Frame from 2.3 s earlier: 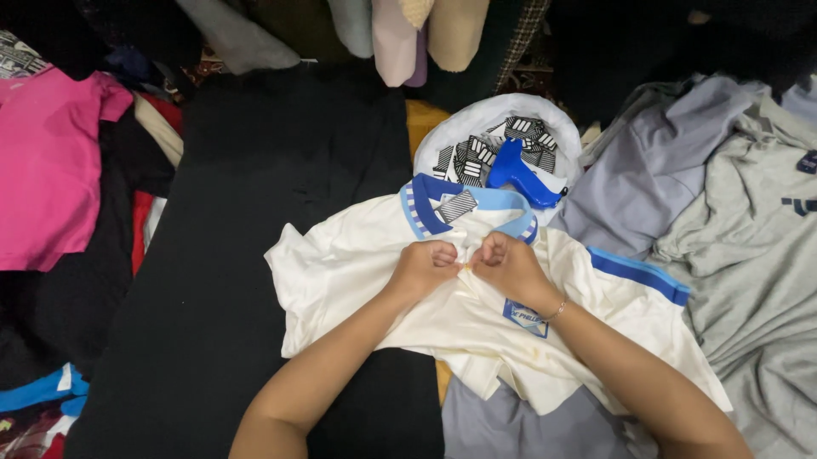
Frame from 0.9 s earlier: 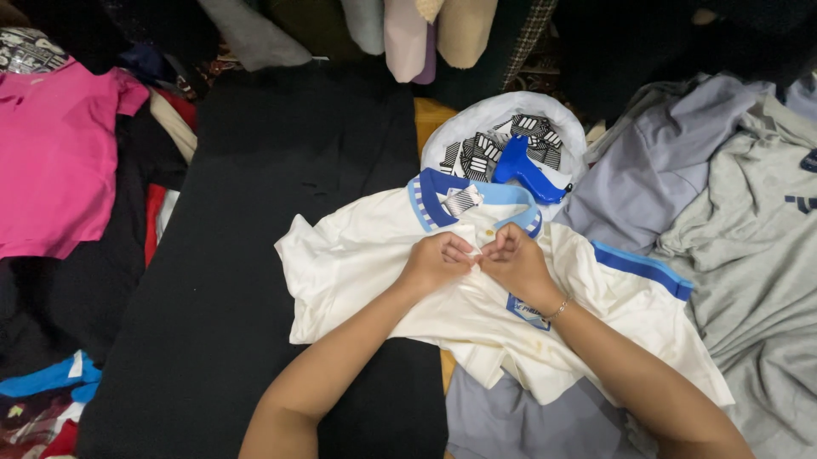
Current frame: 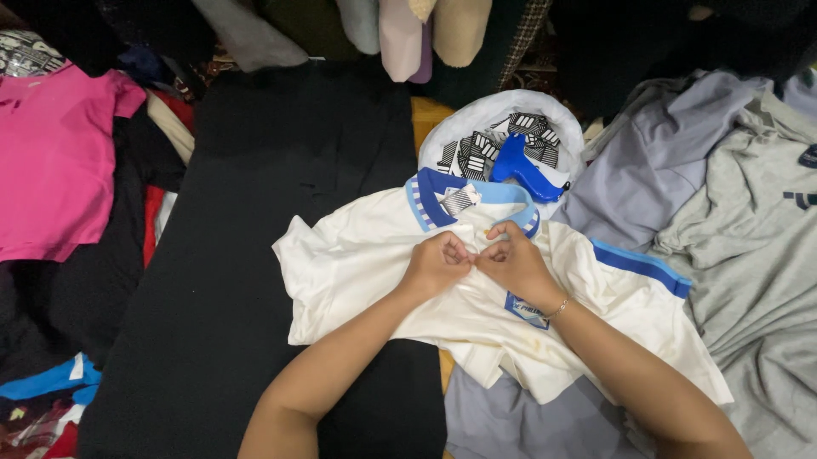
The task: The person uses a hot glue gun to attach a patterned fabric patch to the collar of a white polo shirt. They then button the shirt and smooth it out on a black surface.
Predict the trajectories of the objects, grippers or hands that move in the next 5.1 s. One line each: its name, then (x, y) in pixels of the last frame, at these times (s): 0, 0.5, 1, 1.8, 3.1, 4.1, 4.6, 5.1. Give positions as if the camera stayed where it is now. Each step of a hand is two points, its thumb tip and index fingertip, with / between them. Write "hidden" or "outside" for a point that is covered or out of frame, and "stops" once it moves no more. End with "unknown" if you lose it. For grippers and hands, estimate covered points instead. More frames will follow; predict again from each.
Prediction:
left hand: (469, 265)/(464, 257) (470, 269)/(454, 266) (468, 268)/(453, 259) (472, 271)/(459, 267) (465, 269)/(448, 255) (461, 231)/(461, 227) (469, 213)/(458, 212) (459, 229)/(458, 206)
right hand: (473, 263)/(488, 242) (477, 263)/(487, 247) (478, 264)/(489, 244) (476, 264)/(489, 242) (482, 269)/(488, 253) (492, 225)/(494, 223) (480, 215)/(478, 209) (471, 222)/(486, 210)

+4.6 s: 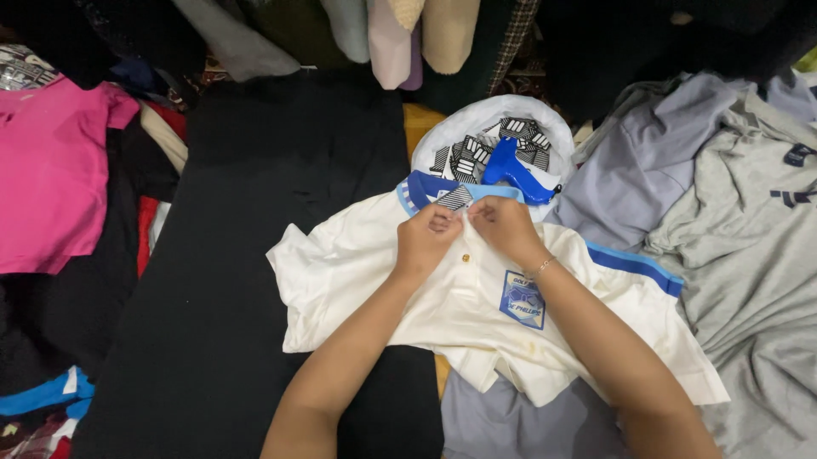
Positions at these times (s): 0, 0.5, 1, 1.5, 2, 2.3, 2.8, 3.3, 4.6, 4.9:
left hand: (462, 218)/(450, 217) (452, 234)/(451, 211) (455, 237)/(460, 215) (452, 239)/(460, 218) (453, 237)/(460, 216) (454, 238)/(461, 216) (454, 236)/(455, 213) (447, 229)/(447, 219) (451, 236)/(433, 210) (452, 233)/(435, 211)
right hand: (473, 220)/(471, 214) (464, 227)/(479, 215) (465, 230)/(476, 223) (460, 233)/(477, 221) (463, 229)/(479, 219) (462, 227)/(478, 220) (464, 230)/(468, 220) (458, 235)/(458, 223) stops

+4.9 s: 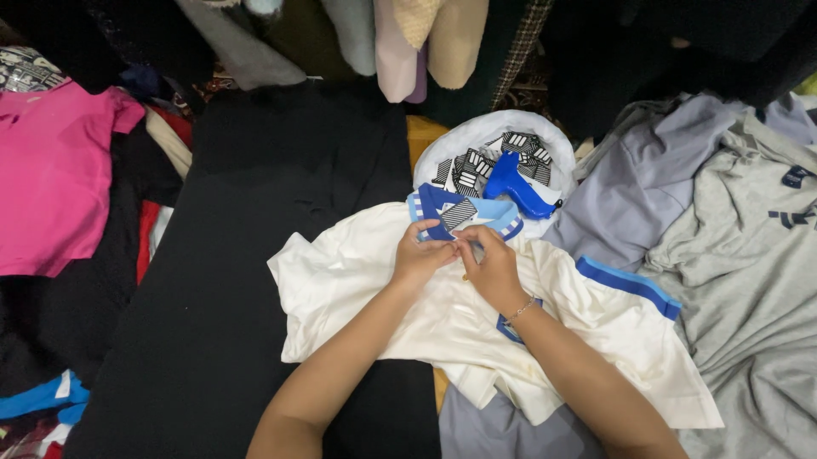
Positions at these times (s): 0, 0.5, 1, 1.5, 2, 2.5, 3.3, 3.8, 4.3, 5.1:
white polo shirt with blue collar: (474, 320) (475, 320) (476, 321) (476, 322) (476, 321) (475, 322) (469, 336) (448, 338) (309, 312) (310, 254)
left hand: (456, 245)/(439, 222) (456, 246)/(441, 224) (459, 252)/(443, 224) (463, 259)/(441, 216) (462, 256)/(456, 225) (394, 212)/(386, 200) (396, 332)/(369, 285) (375, 324)/(377, 297) (206, 300)/(211, 253) (228, 199)/(235, 211)
right hand: (461, 242)/(459, 238) (464, 244)/(476, 216) (470, 243)/(480, 229) (470, 243)/(477, 235) (473, 249)/(483, 228) (508, 252)/(528, 230) (515, 355)/(520, 275) (489, 333)/(486, 299) (359, 287)/(339, 238) (318, 179)/(339, 191)

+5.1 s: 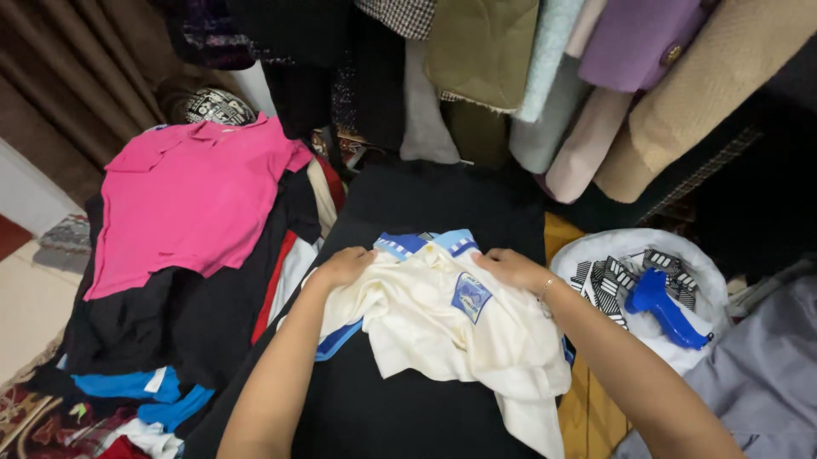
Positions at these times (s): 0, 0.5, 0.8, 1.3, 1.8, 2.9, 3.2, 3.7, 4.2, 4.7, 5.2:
white polo shirt with blue collar: (437, 321) (437, 320) (436, 303) (441, 308) (445, 308) (455, 286) (451, 285) (454, 279) stops
left hand: (377, 251)/(371, 262) (371, 226)/(373, 226) (383, 181)/(382, 172) (382, 195)/(382, 192) (393, 207)/(393, 203) (393, 169)/(390, 167) (401, 188)/(400, 184) (418, 199)/(422, 171) (430, 199)/(429, 180) (471, 218)/(472, 201) (454, 236)/(456, 225)
right hand: (472, 254)/(480, 269) (479, 240)/(478, 246) (502, 198)/(502, 198) (503, 216)/(501, 211) (491, 229)/(502, 221) (510, 181)/(508, 182) (485, 202)/(492, 191) (485, 199)/(504, 177) (462, 204)/(475, 187) (519, 217)/(531, 217) (546, 225)/(544, 220)

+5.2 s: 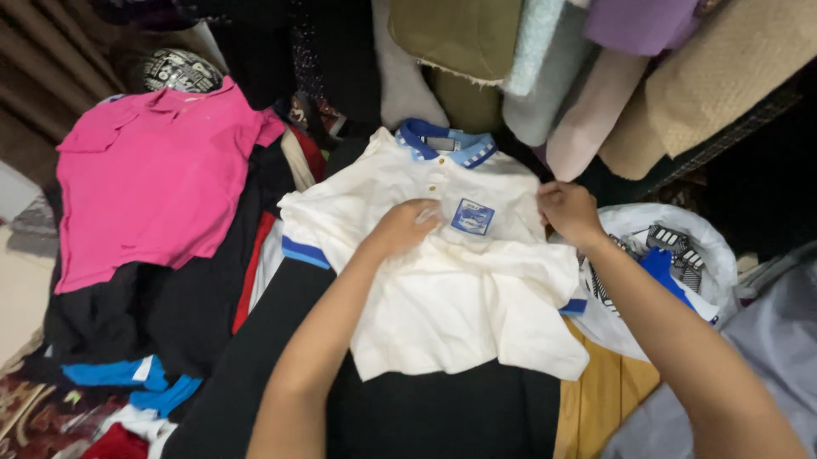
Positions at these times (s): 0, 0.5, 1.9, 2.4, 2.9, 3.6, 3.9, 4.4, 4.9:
white polo shirt with blue collar: (440, 261) (430, 276) (393, 316) (382, 343) (375, 356) (378, 362) (380, 391) (382, 390) (389, 371)
left hand: (437, 217)/(440, 203) (357, 316)/(333, 323) (172, 347)/(162, 341) (102, 401)/(81, 396) (92, 408)/(65, 405) (130, 426)/(94, 422) (312, 384)/(299, 353) (436, 344)/(419, 301) (385, 322)/(390, 304)
right hand: (540, 199)/(538, 194) (496, 375)/(489, 339) outside/(485, 453) outside outside outside outside/(416, 419) (445, 354)/(449, 312) (454, 335)/(458, 296)

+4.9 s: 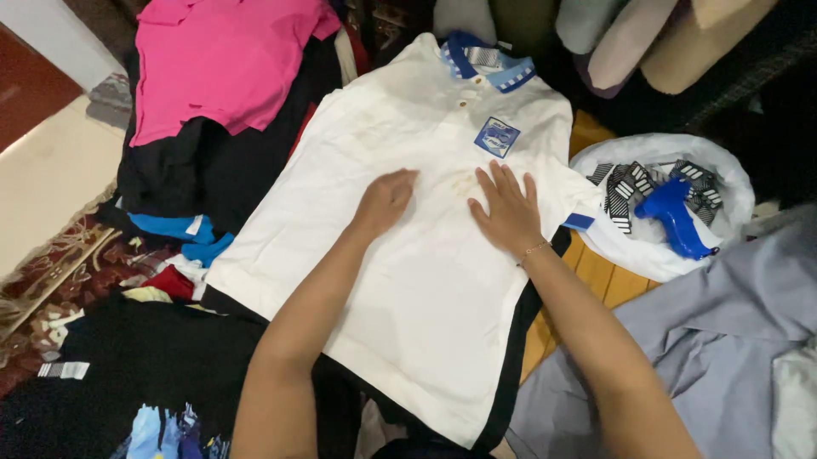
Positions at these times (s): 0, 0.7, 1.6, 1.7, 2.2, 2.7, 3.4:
white polo shirt with blue collar: (406, 229) (399, 226) (418, 208) (417, 213) (408, 217) (413, 211) (407, 208)
left hand: (410, 189)/(416, 175) (476, 230)/(473, 223) (577, 153)/(600, 143) (535, 141)/(552, 129) (507, 166)/(494, 137) (517, 161)/(501, 132) (519, 155)/(527, 138)
right hand: (469, 200)/(478, 173) (489, 210)/(489, 188) (614, 200)/(609, 189) (574, 195)/(569, 184) (554, 158)/(552, 144) (550, 144)/(567, 126) (544, 148)/(549, 135)

